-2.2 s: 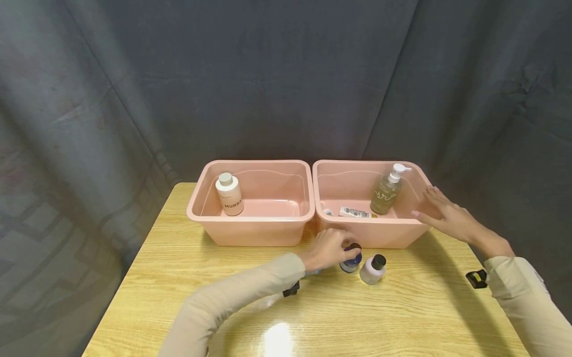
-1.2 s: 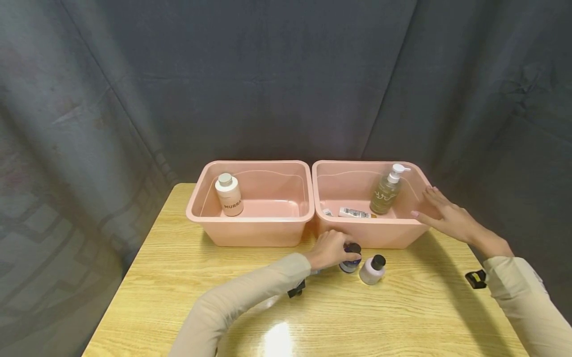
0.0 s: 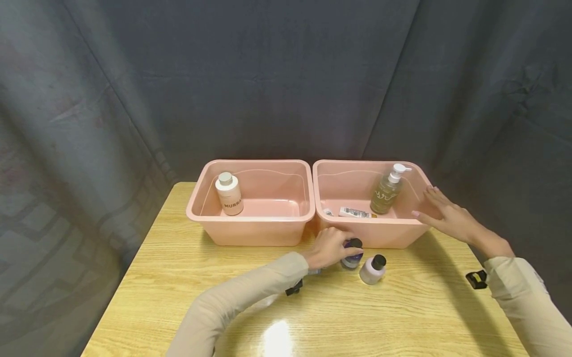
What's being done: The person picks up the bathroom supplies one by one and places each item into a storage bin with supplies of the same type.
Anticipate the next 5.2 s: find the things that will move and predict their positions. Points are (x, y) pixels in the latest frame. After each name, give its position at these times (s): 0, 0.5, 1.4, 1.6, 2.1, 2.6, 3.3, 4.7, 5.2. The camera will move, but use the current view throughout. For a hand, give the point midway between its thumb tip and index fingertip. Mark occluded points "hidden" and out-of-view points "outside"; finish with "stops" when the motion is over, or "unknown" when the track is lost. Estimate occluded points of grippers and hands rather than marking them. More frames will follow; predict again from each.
dark blue bottle with black cap: (352, 255) (357, 253) (360, 252) (361, 251) (362, 250) (364, 244) (366, 235) (364, 219) (363, 210)
left hand: (364, 251) (368, 250) (371, 248) (374, 243) (377, 237) (374, 233) (371, 219) (363, 201) (360, 191)

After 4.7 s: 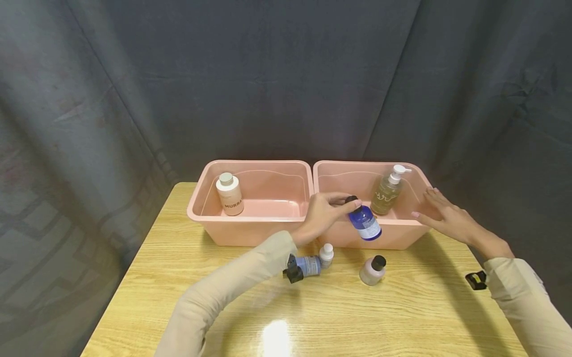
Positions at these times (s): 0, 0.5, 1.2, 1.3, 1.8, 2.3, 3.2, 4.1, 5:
dark blue bottle with black cap: (364, 219) (363, 211) (364, 198) (363, 196) (356, 187) (352, 183) (347, 182) (339, 177) (335, 176)
left hand: (363, 202) (360, 192) (358, 178) (356, 176) (349, 166) (344, 165) (338, 167) (329, 163) (326, 163)

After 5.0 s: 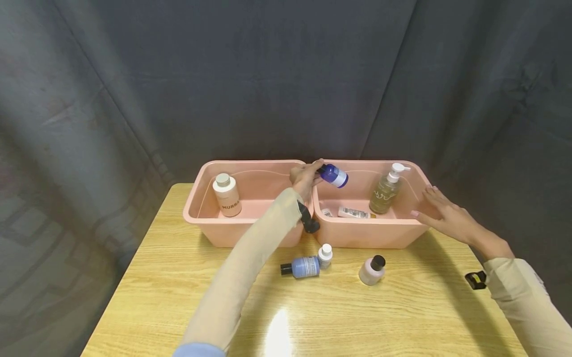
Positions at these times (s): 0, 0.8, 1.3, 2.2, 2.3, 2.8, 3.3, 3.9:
dark blue bottle with black cap: (333, 176) (332, 175) (332, 174) (330, 178) (330, 179) (326, 198) stops

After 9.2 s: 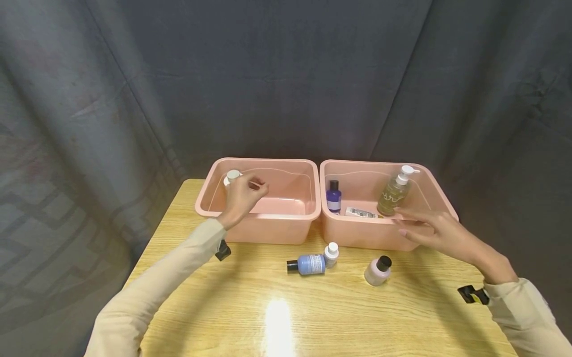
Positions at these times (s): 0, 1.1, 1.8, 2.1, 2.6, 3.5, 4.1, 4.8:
left hand: (267, 184) (240, 183) (232, 181) (231, 183) (231, 184) (227, 187) (228, 189) unknown
right hand: (404, 225) (399, 239) (392, 250) (390, 253) (388, 257) (386, 264) (384, 266) (385, 269)

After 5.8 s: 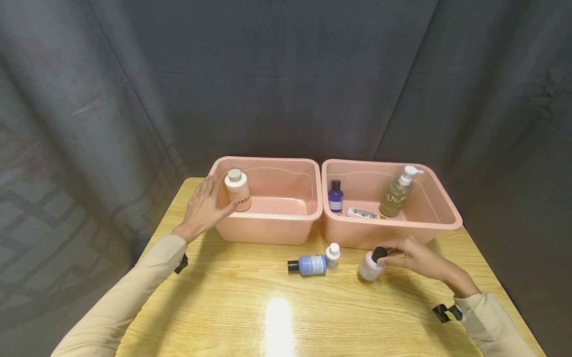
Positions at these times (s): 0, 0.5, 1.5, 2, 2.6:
pale pink bottle with black cap: (373, 265) (370, 260) (362, 250) (358, 244) (353, 239)
right hand: (382, 261) (380, 254) (374, 242) (372, 236) (367, 227)

